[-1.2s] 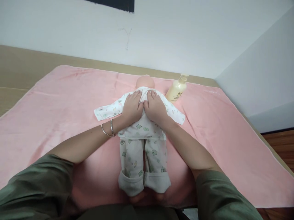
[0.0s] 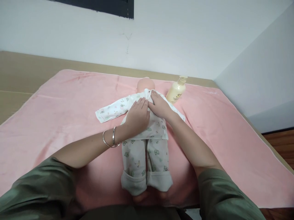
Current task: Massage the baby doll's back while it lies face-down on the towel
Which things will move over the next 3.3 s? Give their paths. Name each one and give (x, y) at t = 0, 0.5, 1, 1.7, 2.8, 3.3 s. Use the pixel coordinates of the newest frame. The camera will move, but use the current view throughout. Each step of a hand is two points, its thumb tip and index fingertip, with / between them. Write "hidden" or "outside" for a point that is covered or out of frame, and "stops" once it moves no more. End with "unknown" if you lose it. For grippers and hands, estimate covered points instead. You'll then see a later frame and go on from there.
left hand: (147, 110)/(148, 100) (142, 103)/(140, 94) (139, 98)/(141, 95) (142, 98)/(140, 102) (143, 102)/(145, 96) (142, 99)/(145, 94)
right hand: (146, 100)/(148, 91) (146, 100)/(146, 95) (148, 105)/(148, 103) (147, 100)/(149, 102) (146, 101)/(146, 93) (143, 108)/(144, 96)

